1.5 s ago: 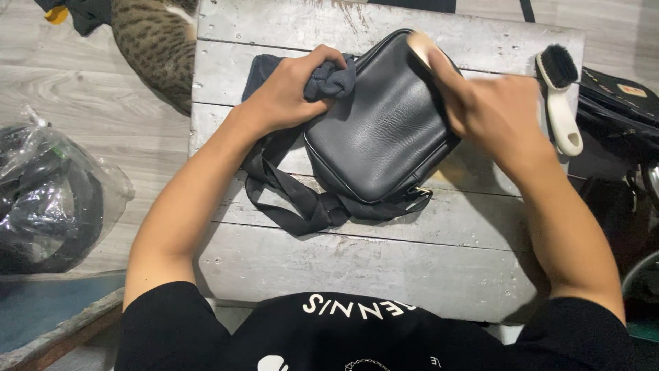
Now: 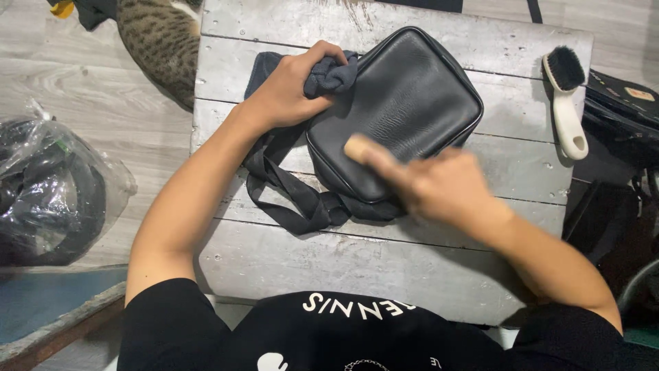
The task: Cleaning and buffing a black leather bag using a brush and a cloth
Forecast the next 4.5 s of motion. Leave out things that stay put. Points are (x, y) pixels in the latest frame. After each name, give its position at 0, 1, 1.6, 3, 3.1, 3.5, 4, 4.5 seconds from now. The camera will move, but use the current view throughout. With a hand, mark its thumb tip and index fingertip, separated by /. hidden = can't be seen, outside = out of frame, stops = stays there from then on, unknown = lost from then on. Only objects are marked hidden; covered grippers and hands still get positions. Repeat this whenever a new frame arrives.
wooden-handled brush: (379, 163) (343, 170) (387, 176) (393, 88) (423, 56) (403, 88) (439, 66) (424, 100)
left hand: (333, 96)/(342, 65) (344, 87)/(339, 59) (342, 88)/(339, 61) (337, 88)/(337, 63) stops
right hand: (406, 173)/(378, 138) (374, 186)/(337, 158) (425, 194)/(390, 161) (414, 110)/(390, 74) (432, 90)/(412, 47) (418, 118)/(391, 74) (455, 95)/(433, 59) (440, 122)/(426, 87)

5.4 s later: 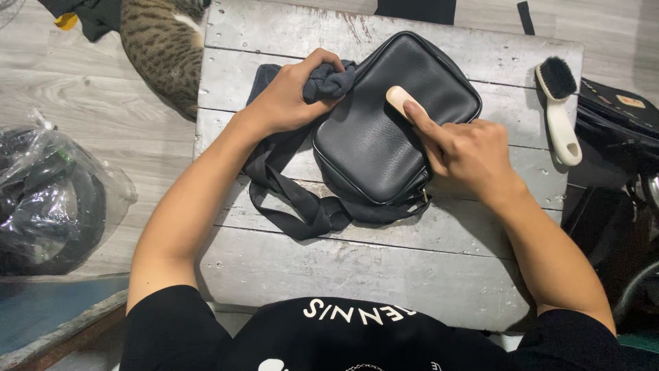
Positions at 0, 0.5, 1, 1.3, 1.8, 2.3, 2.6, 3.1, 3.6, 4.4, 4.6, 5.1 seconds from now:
wooden-handled brush: (412, 112) (438, 89) (398, 138) (395, 147) (414, 118) (418, 117) (436, 97) (407, 125) (378, 151) (395, 144) (424, 104) (442, 85)
right hand: (432, 132)/(410, 104) (437, 117)/(432, 84) (416, 152)/(402, 123) (414, 163)/(395, 134) (428, 137)/(409, 111) (438, 140)/(418, 112) (442, 123)/(432, 94) (434, 149)/(407, 119) (396, 156)/(380, 135) (419, 152)/(398, 128) (438, 124)/(421, 98) (447, 112)/(439, 84)

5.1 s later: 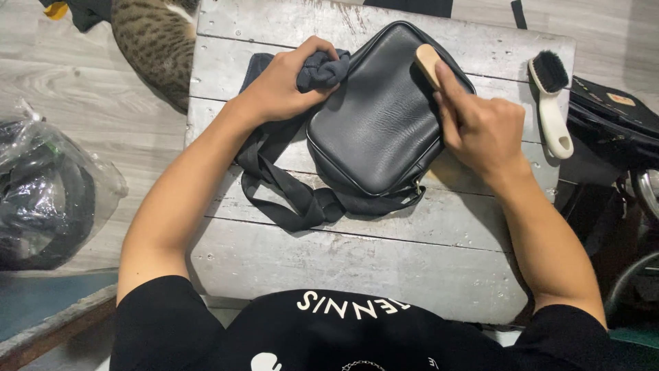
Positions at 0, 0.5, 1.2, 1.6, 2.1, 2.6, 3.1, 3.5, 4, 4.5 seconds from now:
wooden-handled brush: (437, 75) (417, 103) (439, 98) (388, 148) (428, 96) (465, 59) (463, 59) (398, 121) (360, 170) (374, 110)
dark grey cloth: (309, 71) (309, 70) (308, 72) (308, 72) (322, 76) (346, 34) (327, 44) (297, 53) stops
left hand: (335, 88)/(334, 63) (334, 88)/(334, 63) (333, 88)/(333, 63) (334, 88)/(333, 63) (340, 94)/(339, 61) (419, 64)/(428, 45) (376, 80)/(375, 49) (328, 73)/(326, 49) (338, 72)/(329, 54) (344, 74)/(332, 60)
right hand: (441, 103)/(433, 74) (423, 124)/(420, 92) (439, 111)/(459, 93) (404, 147)/(394, 137) (438, 114)/(434, 90) (465, 79)/(471, 50) (463, 79)/(475, 51) (412, 136)/(407, 105) (380, 173)/(363, 148) (388, 124)/(375, 96)

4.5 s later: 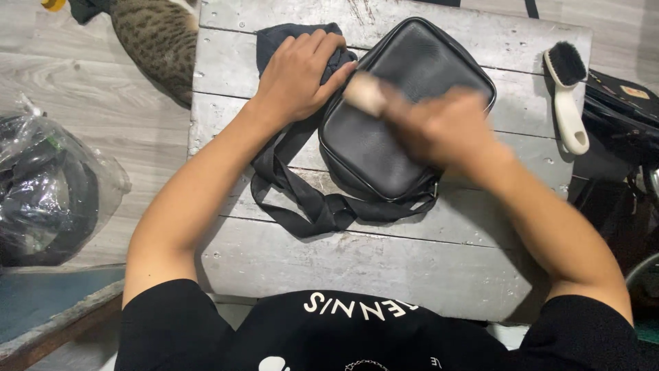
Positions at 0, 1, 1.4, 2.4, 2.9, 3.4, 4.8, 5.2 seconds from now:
wooden-handled brush: (384, 104) (386, 180) (396, 185) (494, 74) (498, 75) (430, 55) (374, 160) (373, 151)
dark grey cloth: (304, 49) (305, 49) (305, 49) (382, 68) (326, 76) (290, 58) stops
left hand: (353, 67)/(340, 52) (353, 65)/(341, 51) (353, 66)/(341, 52) (456, 110)/(451, 106) (368, 120)/(357, 107) (345, 74)/(332, 62) stops
right hand: (398, 119)/(385, 90) (417, 179)/(398, 159) (429, 182)/(408, 165) (488, 91)/(493, 115) (487, 96)/(496, 99) (433, 88)/(421, 51) (412, 166)/(381, 133) (404, 149)/(379, 124)

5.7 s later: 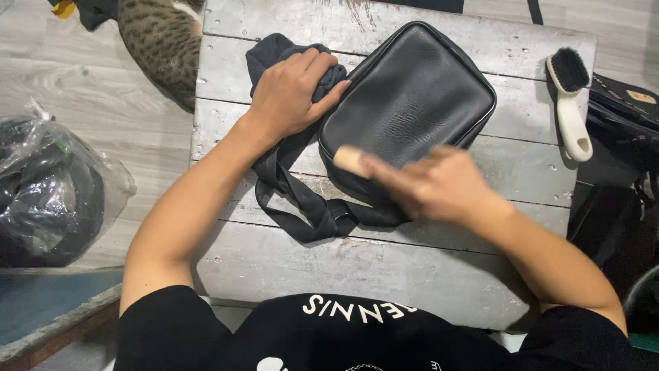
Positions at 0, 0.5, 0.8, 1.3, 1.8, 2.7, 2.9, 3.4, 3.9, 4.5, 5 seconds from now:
wooden-handled brush: (371, 168) (424, 105) (376, 154) (493, 35) (467, 46) (465, 44) (464, 43) (466, 43) (449, 66) (363, 136) (432, 63)
dark grey cloth: (290, 61) (291, 60) (292, 61) (328, 63) (363, 57) (345, 83) (361, 71) (365, 71) (320, 67) (311, 67) (311, 66)
black leather bag: (406, 114) (405, 117) (406, 118) (405, 117) (402, 127) (402, 124) (402, 125) (402, 122) (390, 118) (399, 115) (396, 115)
left hand: (346, 82)/(333, 68) (344, 84)/(331, 67) (345, 84)/(332, 68) (396, 103)/(382, 86) (433, 81)/(427, 80) (418, 110)/(415, 112) (445, 82)/(442, 87) (443, 98)/(442, 101) (363, 85)/(354, 79) (349, 67)/(342, 58) (348, 69)/(341, 60)
right hand: (396, 172)/(375, 145) (436, 132)/(415, 98) (407, 159)/(380, 133) (484, 80)/(488, 45) (468, 67)/(483, 33) (466, 66)/(483, 35) (467, 68)/(482, 36) (468, 68)/(483, 34) (449, 94)/(455, 64) (377, 139)/(372, 110) (428, 92)/(432, 60)

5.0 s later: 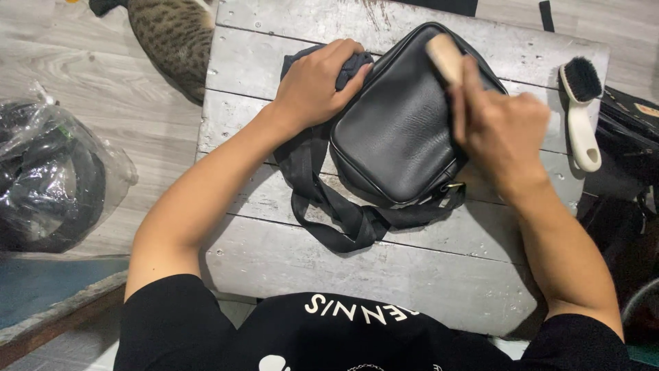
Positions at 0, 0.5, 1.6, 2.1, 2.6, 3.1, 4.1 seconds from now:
wooden-handled brush: (451, 68) (427, 109) (474, 116) (476, 135) (447, 169) (396, 186) (424, 142)
left hand: (367, 70)/(360, 60) (365, 71)/(358, 58) (366, 71)/(359, 58) (365, 70)/(358, 58) (365, 69)/(358, 56) (364, 70)/(356, 57) (373, 87)/(359, 54)
right hand: (445, 97)/(452, 65) (435, 132)/(440, 98) (465, 145)/(478, 107) (473, 165)/(482, 131) (471, 199)/(465, 153) (428, 196)/(406, 158) (448, 170)/(433, 126)

